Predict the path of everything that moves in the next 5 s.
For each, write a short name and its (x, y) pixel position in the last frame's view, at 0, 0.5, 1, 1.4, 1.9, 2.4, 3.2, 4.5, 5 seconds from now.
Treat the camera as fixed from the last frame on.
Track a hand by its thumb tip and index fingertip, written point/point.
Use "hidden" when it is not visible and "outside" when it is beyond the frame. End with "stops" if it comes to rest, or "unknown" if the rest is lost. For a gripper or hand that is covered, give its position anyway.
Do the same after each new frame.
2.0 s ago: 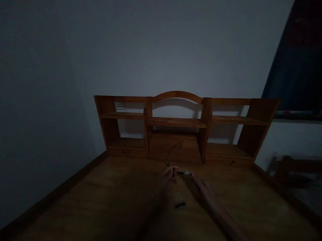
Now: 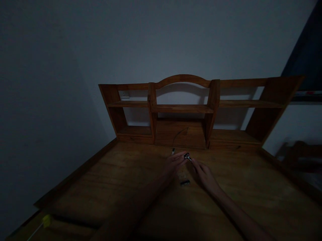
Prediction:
left hand: (184, 158)/(186, 153) (183, 157)/(186, 151) (184, 157)/(186, 152) (187, 159)/(188, 154) (187, 160)/(188, 154) (187, 160)/(187, 153) (190, 162)/(191, 155) stops
right hand: (194, 161)/(190, 167) (194, 163)/(193, 172) (192, 164)/(189, 168) (194, 162)/(191, 169) (195, 161)/(195, 170) (193, 163)/(193, 172) stops

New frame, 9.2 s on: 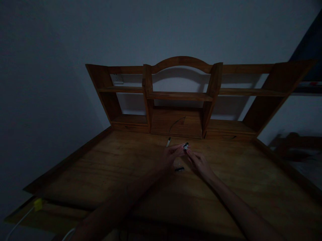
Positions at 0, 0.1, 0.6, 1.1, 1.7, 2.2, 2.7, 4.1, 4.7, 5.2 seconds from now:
left hand: (183, 148)/(188, 145) (183, 148)/(188, 144) (184, 149)/(187, 145) (184, 148)/(188, 144) (183, 147)/(187, 143) (184, 149)/(188, 144) (184, 149)/(189, 145) (182, 147)/(185, 149) (182, 147)/(184, 152) (183, 147)/(186, 150)

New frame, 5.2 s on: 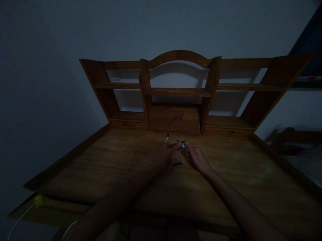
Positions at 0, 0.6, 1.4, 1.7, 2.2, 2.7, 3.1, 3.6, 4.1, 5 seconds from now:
black razor cartridge: (183, 143) (183, 144) (183, 144) (183, 144) (183, 144) (182, 145) (183, 144) (183, 146) (184, 146) (176, 145)
left hand: (180, 143)/(184, 146) (182, 144)/(183, 145) (180, 143)/(183, 148) (181, 144)/(183, 147) (181, 144)/(184, 146) (182, 145)/(184, 146) (181, 144)/(184, 145) (183, 145)/(184, 146) (182, 145)/(184, 147) (176, 140)/(177, 146)
right hand: (188, 145)/(189, 157) (188, 145)/(190, 157) (188, 145)/(188, 156) (188, 145)/(188, 156) (188, 145)/(189, 157) (187, 146)/(185, 156) (187, 146)/(185, 156) (189, 146)/(185, 154) (188, 146)/(184, 155) (184, 150)/(181, 150)

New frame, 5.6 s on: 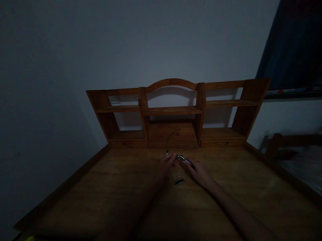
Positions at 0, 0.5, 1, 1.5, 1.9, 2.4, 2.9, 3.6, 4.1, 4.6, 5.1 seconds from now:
silver and black razor handle: (186, 161) (188, 159) (197, 157) (205, 154) (210, 154) (206, 156) stops
black razor cartridge: (178, 157) (180, 155) (192, 148) (203, 142) (210, 143) (205, 143) stops
black razor cartridge: (180, 157) (180, 157) (180, 157) (181, 157) (182, 167) (180, 171) hidden hidden hidden hidden (181, 174)
left hand: (175, 155)/(178, 158) (174, 155)/(179, 155) (175, 159)/(177, 158) (182, 159)/(184, 157) (184, 165)/(184, 166) (180, 168)/(179, 165) (178, 166)/(179, 165) (179, 176)/(181, 179) (176, 174)/(181, 178) (179, 177)/(188, 179) (178, 173)/(187, 169)

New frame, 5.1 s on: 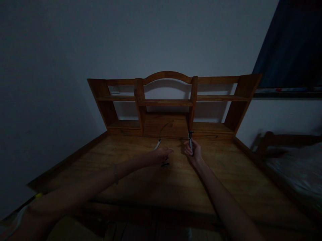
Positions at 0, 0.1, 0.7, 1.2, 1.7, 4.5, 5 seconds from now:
silver and black razor handle: (191, 145) (191, 145) (191, 144) (191, 144) (191, 144) (254, 153) (238, 165)
black razor cartridge: (191, 133) (191, 133) (191, 132) (191, 132) (190, 133) (246, 145) (232, 158)
black razor cartridge: (167, 159) (168, 161) hidden hidden hidden (223, 165) (223, 165)
clear plastic case with cartridge: (165, 164) (165, 164) (166, 164) (165, 163) hidden (224, 168) (224, 168)
left hand: (164, 157)/(173, 155) (164, 158)/(169, 158) (163, 160)/(166, 162) (162, 160)/(166, 162) unknown
right hand: (191, 140)/(187, 144) (191, 139)/(187, 144) (191, 139)/(187, 144) (191, 139)/(187, 144) (191, 140)/(187, 144) (251, 154)/(248, 158) (235, 163)/(240, 166)

